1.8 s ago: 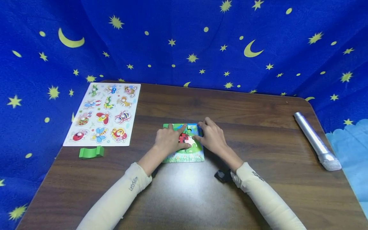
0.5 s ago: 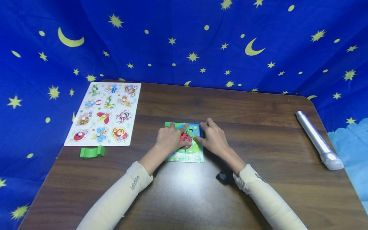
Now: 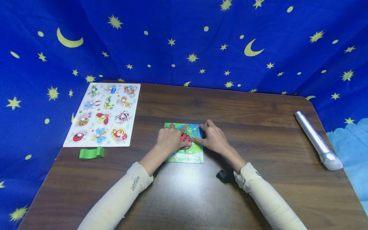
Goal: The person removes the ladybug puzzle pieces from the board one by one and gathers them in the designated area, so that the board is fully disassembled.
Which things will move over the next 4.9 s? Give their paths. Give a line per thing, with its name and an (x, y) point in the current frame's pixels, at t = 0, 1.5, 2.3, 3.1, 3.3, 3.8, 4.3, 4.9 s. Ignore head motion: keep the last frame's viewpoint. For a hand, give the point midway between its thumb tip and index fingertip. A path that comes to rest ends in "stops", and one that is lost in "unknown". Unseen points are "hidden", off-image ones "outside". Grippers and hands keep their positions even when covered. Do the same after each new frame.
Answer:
blue and green corner puzzle piece: (195, 129) (269, 131) (271, 133) stops
left hand: (189, 134) (189, 135) (185, 133) (175, 134) stops
right hand: (195, 133) (270, 134) (268, 132) (209, 134) (197, 135) (186, 133) stops

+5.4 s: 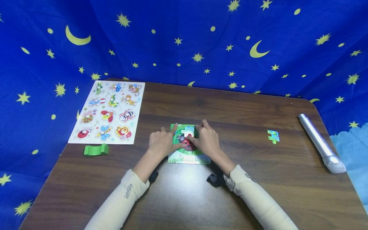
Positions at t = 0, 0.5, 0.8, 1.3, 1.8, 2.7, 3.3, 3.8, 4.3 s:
blue, green and red edge puzzle piece: (189, 131) (190, 131) (190, 130) (215, 127) (242, 128) (251, 131) stops
right hand: (190, 133) (189, 136) (189, 132) (214, 127) (241, 129) (251, 130) (220, 128) (184, 135) (178, 134)

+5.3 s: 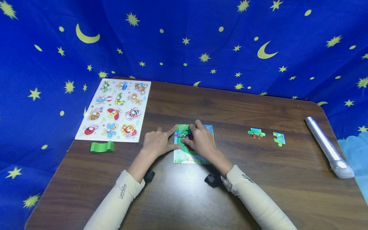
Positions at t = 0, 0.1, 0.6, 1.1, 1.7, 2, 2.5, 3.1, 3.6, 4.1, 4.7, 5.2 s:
green corner puzzle piece with ladybug head: (183, 130) (183, 130) (184, 130) (198, 129) (227, 129) (234, 129) stops
left hand: (178, 136) (178, 136) (178, 136) (178, 137) (178, 137) (178, 136) (178, 136) (186, 140) (194, 148) stops
right hand: (184, 134) (184, 134) (184, 134) (199, 131) (229, 130) (237, 130) (237, 130) (212, 142) (207, 145) stops

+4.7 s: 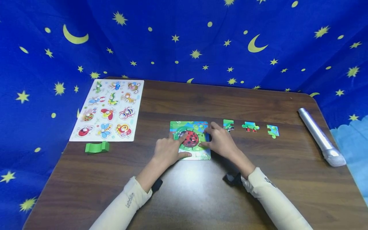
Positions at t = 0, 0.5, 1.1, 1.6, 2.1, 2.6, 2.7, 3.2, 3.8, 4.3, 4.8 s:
red and green edge puzzle piece: (200, 139) (200, 139) (200, 138) (201, 137) (208, 140) (231, 145) (236, 145) (264, 149) (277, 148) stops
right hand: (200, 141) (199, 140) (196, 138) (195, 139) (204, 140) (227, 144) (232, 145) (259, 149) (271, 148) (259, 144) (219, 140)

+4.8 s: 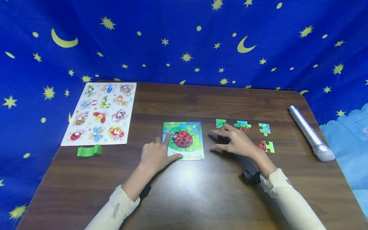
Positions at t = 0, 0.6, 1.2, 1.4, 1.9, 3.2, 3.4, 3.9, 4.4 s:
red black-spotted puzzle piece: (183, 139) (183, 139) (183, 139) (183, 139) (184, 139) (185, 138) (194, 139) (221, 142) (241, 142)
right hand: (211, 140) (183, 139) (181, 139) (181, 139) (179, 141) (184, 140) (193, 140) (219, 141) (240, 141)

